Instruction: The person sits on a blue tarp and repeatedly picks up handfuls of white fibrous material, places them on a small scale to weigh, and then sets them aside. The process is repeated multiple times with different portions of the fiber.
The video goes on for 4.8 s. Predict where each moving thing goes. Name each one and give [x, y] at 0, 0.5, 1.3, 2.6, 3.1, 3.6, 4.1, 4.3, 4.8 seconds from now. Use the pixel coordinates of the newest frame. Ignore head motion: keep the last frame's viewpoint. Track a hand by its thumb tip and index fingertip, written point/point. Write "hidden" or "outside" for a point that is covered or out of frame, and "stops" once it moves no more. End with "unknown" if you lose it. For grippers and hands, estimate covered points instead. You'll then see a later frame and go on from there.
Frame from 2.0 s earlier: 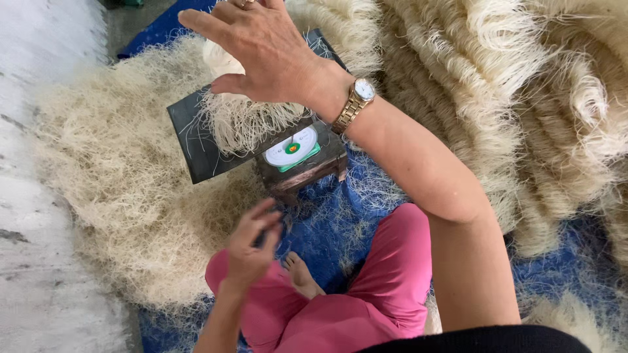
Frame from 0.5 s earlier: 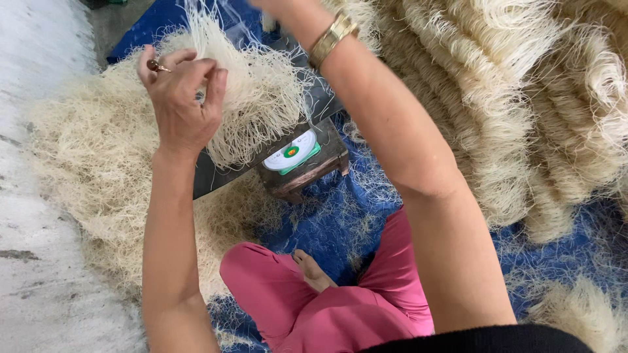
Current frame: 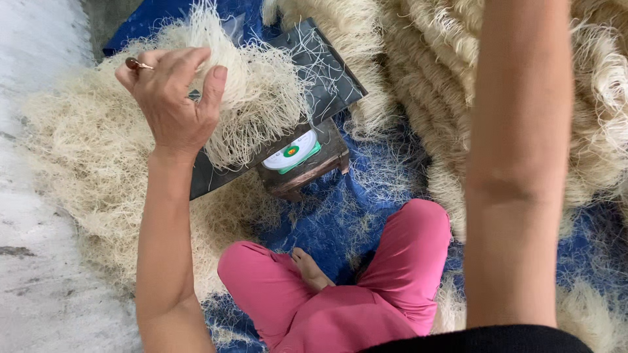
large white fiber bundle: [250, 93] [250, 93] [250, 93] [238, 88] [247, 73] [243, 87] [237, 91] stops
left hand: [223, 72]/[211, 63] [182, 68]/[179, 59] [142, 59]/[136, 40] [222, 93]/[191, 83] [205, 116]/[202, 121] [196, 111]/[206, 139] [150, 120]/[142, 156] [45, 99]/[103, 116] [101, 114]/[148, 131]

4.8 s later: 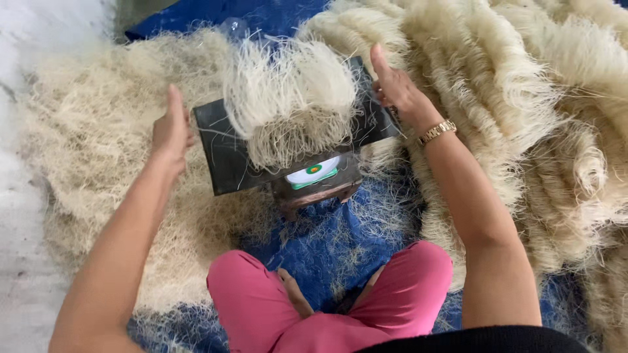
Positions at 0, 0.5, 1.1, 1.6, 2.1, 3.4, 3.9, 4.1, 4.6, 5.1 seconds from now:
large white fiber bundle: [291, 103] [298, 105] [297, 109] [297, 109] [288, 99] [292, 94] [424, 159] [488, 238] outside [534, 331]
left hand: [171, 91]/[195, 118] [241, 65]/[241, 88] [345, 94]/[330, 77] [291, 26]/[283, 10] [210, 47]/[225, 92] [279, 103]/[280, 97] [393, 102]/[390, 96] unknown
right hand: [377, 46]/[363, 86] [359, 43]/[346, 55] [332, 77]/[350, 92] [377, 44]/[371, 54] [341, 57]/[349, 69] [322, 89]/[348, 65] unknown

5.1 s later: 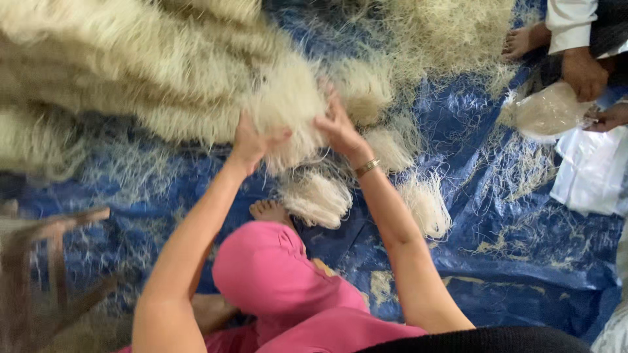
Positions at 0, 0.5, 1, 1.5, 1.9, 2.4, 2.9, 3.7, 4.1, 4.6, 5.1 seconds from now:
large white fiber bundle: [287, 108] [299, 128] [317, 114] [302, 128] [301, 125] [297, 121] [325, 85] stops
left hand: [289, 136]/[262, 105] [309, 139]/[286, 132] [319, 124]/[304, 117] [304, 141]/[268, 144] [299, 134]/[267, 134] [285, 132]/[283, 127] [163, 318]/[150, 307] outside outside [53, 295]/[36, 265] outside
right hand: [310, 114]/[328, 81] [305, 131]/[330, 101] [323, 115]/[351, 94] [311, 122]/[332, 112] [331, 126]/[344, 111] [294, 134]/[292, 131] [264, 141]/[261, 133] [22, 175]/outside outside [48, 254]/[21, 258] outside

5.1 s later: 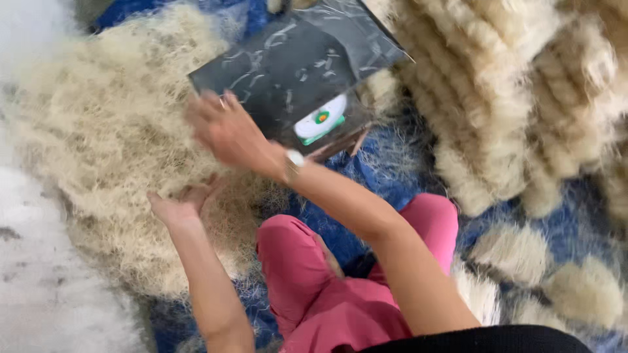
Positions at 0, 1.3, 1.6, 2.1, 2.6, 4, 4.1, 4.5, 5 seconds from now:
small white fiber bundle: hidden hidden hidden [469, 130] [467, 130] [487, 119] [488, 122] [522, 110] [499, 112]
left hand: [157, 186]/[190, 184] [315, 151]/[315, 146] [428, 145]/[436, 141] [448, 135]/[455, 131] [444, 138]/[446, 133] [464, 131]/[470, 129] [460, 131]/[462, 133] [431, 147]/[449, 137] [450, 191]/[467, 183]
right hand: [195, 139]/[186, 120] [465, 163]/[472, 169] [468, 143]/[488, 158] [464, 148]/[477, 149] [456, 144]/[462, 149] [464, 134]/[481, 127] [471, 141]/[485, 133] [511, 131]/[531, 119] [486, 131]/[510, 132]

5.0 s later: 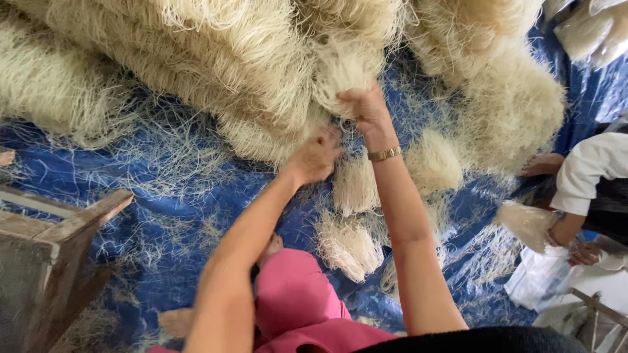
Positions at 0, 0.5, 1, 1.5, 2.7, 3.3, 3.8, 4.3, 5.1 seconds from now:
small white fiber bundle: [343, 71] [432, 42] hidden hidden hidden hidden hidden hidden hidden
small wooden stool: [44, 265] [44, 265] [44, 265] [44, 265] [61, 301] [17, 305] [18, 323] stops
left hand: [331, 172]/[344, 151] [322, 167]/[341, 150] [227, 273]/[224, 234] outside outside outside outside outside outside
right hand: [339, 99]/[365, 75] [440, 96]/outside [238, 216]/[93, 132] outside outside/[22, 216] outside [62, 172]/[67, 145] outside outside

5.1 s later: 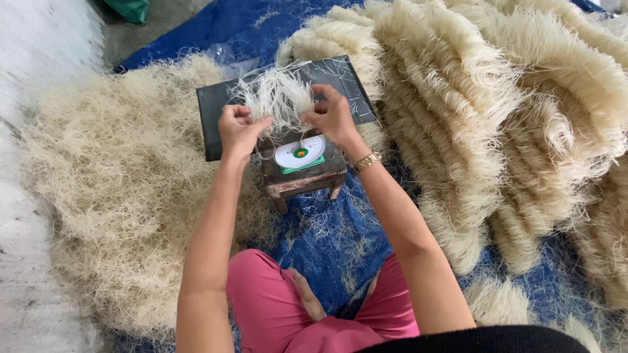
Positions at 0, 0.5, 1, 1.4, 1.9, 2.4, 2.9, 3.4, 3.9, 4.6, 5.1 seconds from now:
left hand: [275, 118]/[249, 113] [274, 116]/[258, 117] [267, 114]/[250, 109] [334, 106]/[315, 95] [255, 41]/[261, 48] [240, 64]/[237, 65] [290, 56]/[283, 50] [283, 142]/[279, 143] [226, 86]/[239, 90] [200, 47]/[208, 49] [277, 105]/[253, 95]
right hand: [298, 120]/[304, 90] [320, 73]/[310, 49] [304, 30]/[309, 41] [310, 6]/[305, 14] [325, 104]/[329, 105] [331, 84]/[329, 81] [307, 29]/[310, 36] [331, 101]/[327, 92] [325, 94]/[321, 80] [257, 147]/[261, 124] [340, 134]/[339, 123]

